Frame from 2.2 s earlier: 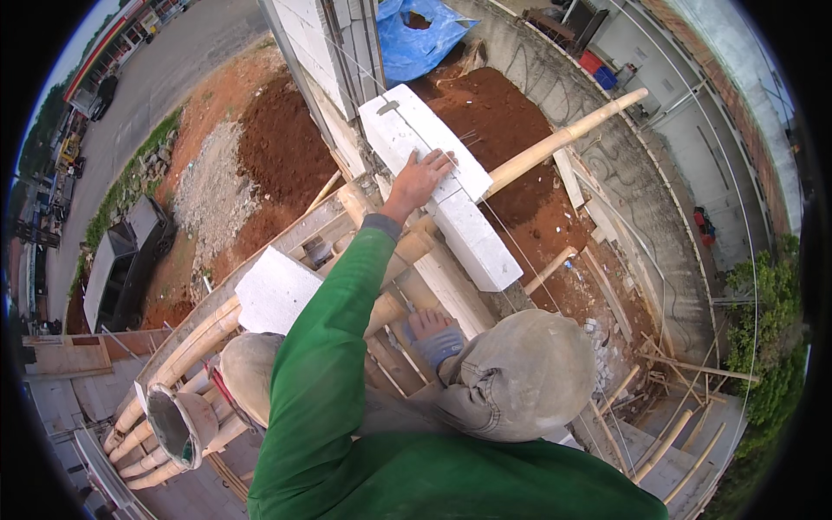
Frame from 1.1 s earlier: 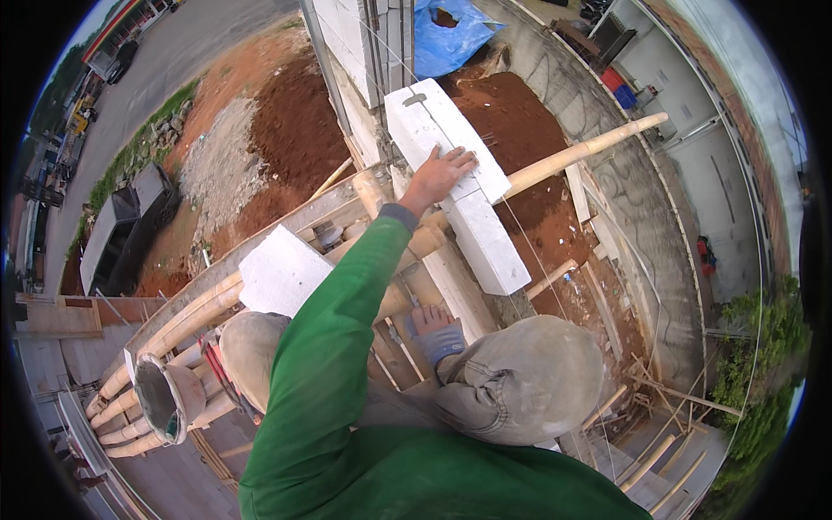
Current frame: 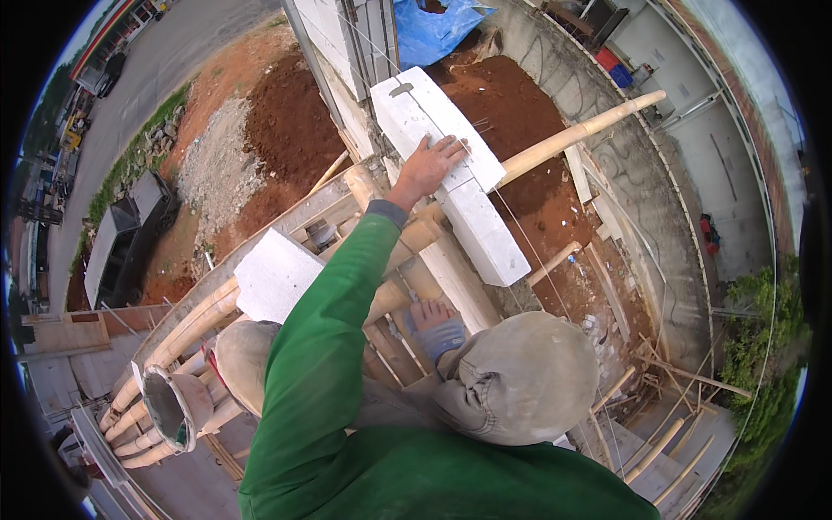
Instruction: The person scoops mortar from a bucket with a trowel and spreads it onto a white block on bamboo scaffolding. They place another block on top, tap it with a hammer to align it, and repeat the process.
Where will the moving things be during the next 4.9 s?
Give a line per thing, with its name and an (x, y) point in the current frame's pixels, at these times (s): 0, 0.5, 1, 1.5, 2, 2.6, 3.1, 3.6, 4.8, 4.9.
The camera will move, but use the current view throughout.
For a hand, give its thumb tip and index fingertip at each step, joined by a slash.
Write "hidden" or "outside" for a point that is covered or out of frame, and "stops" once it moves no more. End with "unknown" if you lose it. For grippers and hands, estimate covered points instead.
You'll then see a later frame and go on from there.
short white concrete block: (277, 274) (277, 274) (277, 274) (277, 274) (277, 274) (277, 287) (311, 277) (436, 284) (547, 221) (543, 222)
left hand: (439, 167)/(466, 149) (430, 172)/(464, 150) (424, 177)/(458, 150) (434, 175)/(463, 153) (462, 161)/(475, 152) (446, 169)/(467, 154) (437, 175)/(465, 154) (436, 174)/(465, 154) (424, 173)/(459, 154) (424, 174)/(459, 154)
right hand: (425, 335)/(428, 327) (500, 397)/(503, 393) (497, 403)/(501, 405) (508, 389)/(512, 387) (392, 308)/(384, 286) (301, 300)/(322, 273) (357, 295)/(354, 269) (477, 299)/(462, 263) (553, 259)/(574, 222) (549, 259)/(569, 223)

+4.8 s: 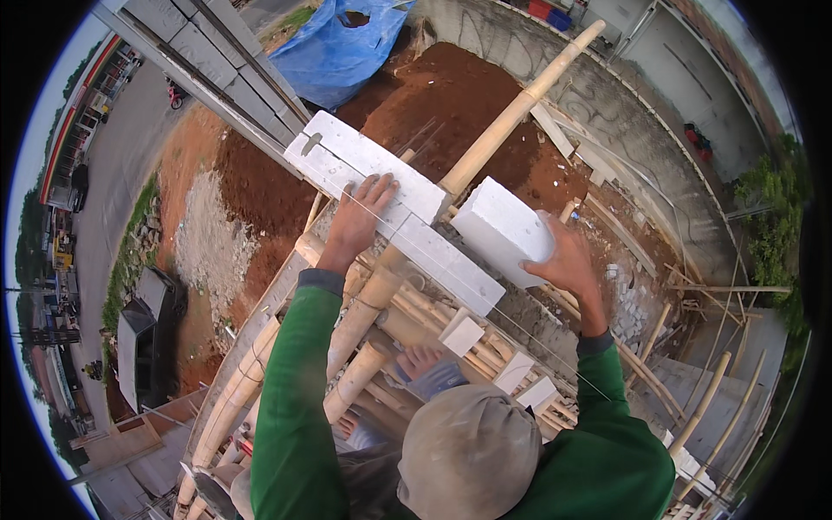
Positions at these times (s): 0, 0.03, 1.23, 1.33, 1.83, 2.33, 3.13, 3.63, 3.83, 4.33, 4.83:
short white concrete block: (503, 231) (500, 233) (474, 228) (474, 229) (470, 231) (469, 224) (488, 211) (479, 234) stops
left hand: (367, 216)/(394, 182) (367, 216)/(394, 183) (369, 211)/(396, 179) (369, 211)/(396, 179) (377, 212)/(405, 176) (398, 247)/(426, 178) (416, 233)/(458, 198) (450, 215)/(448, 178) (471, 198)/(452, 165) (477, 191)/(453, 168) (487, 199)/(456, 169)
right hand: (527, 265)/(540, 213) (523, 266)/(536, 215) (488, 248)/(496, 217) (488, 247)/(497, 218) (487, 249)/(496, 219) (492, 243)/(497, 217) (504, 226)/(510, 200) (434, 318)/(429, 312) (359, 399)/(348, 396) (283, 458)/(268, 464) (293, 445)/(278, 448)

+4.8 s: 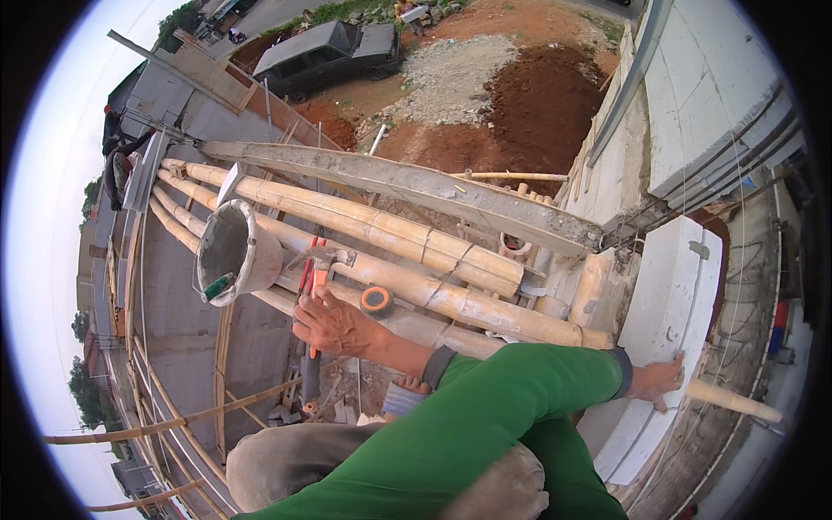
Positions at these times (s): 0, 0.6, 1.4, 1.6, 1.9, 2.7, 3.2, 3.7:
claw hammer with orange handle: (316, 318) (499, 349) (545, 447) (564, 491) (620, 493) (622, 467) (628, 466) (627, 461)
left hand: (656, 418)/(674, 376) (624, 376)/(657, 406) (626, 367)/(658, 400) (633, 367)/(657, 401) (636, 367)/(655, 401) (636, 367)/(657, 400) (633, 365)/(655, 398) (624, 369)/(654, 403)
right hand: (345, 318)/(329, 299) (479, 384)/(477, 355) (508, 450)/(531, 431) (540, 483)/(549, 474) (593, 483)/(590, 480) (596, 464)/(595, 466) (603, 460)/(597, 463) (603, 458)/(598, 461)

